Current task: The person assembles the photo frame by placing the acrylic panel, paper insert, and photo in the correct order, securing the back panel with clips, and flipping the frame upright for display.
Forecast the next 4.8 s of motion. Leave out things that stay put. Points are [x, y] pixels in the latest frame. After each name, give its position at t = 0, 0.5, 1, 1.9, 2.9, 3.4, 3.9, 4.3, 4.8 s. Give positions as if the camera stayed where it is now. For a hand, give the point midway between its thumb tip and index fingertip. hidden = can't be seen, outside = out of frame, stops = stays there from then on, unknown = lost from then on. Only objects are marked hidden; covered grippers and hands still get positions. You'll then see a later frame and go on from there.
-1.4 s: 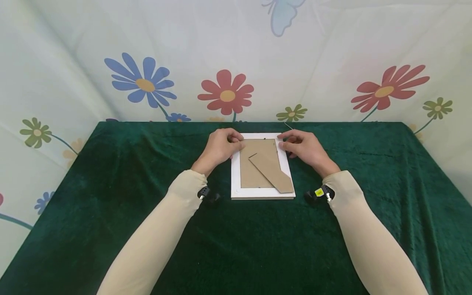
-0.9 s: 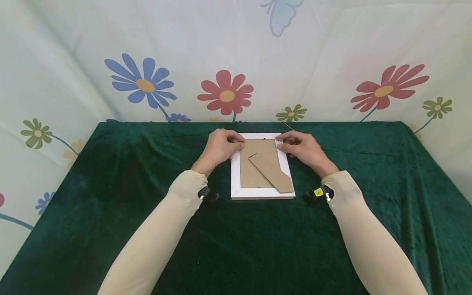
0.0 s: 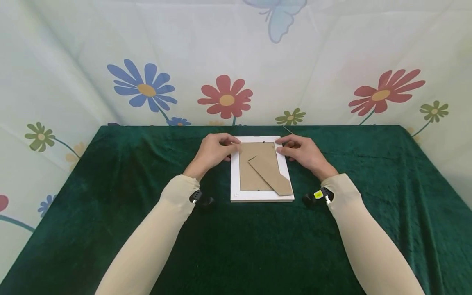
right hand: [272, 146] [272, 146] [272, 145] [272, 146] [281, 139] [303, 132] [301, 140] [300, 143] [303, 138]

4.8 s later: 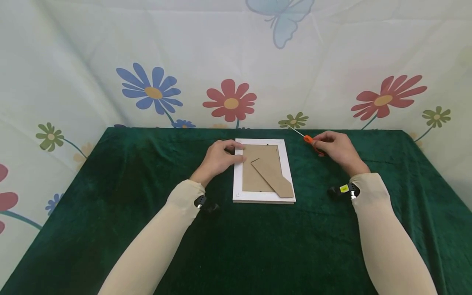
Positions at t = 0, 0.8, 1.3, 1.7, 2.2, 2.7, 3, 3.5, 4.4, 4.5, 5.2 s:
orange-handled screwdriver: [307, 138] [308, 141] [309, 142] [310, 146] [309, 151] [310, 156] stops
right hand: [306, 141] [306, 141] [304, 141] [304, 146] [304, 151] [304, 156] unknown

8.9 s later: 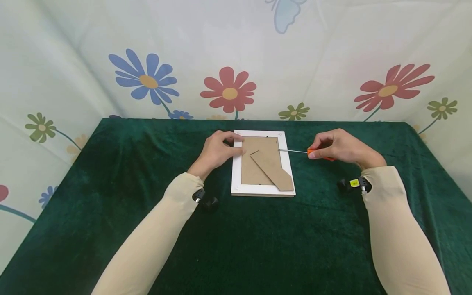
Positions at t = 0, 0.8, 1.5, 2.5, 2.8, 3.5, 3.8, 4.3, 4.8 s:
orange-handled screwdriver: [309, 152] [308, 151] [307, 151] [307, 145] [306, 144] [307, 145] [307, 141] [299, 136] [295, 135]
right hand: [302, 154] [301, 155] [300, 155] [300, 148] [300, 147] [300, 149] [299, 144] [291, 140] [289, 136]

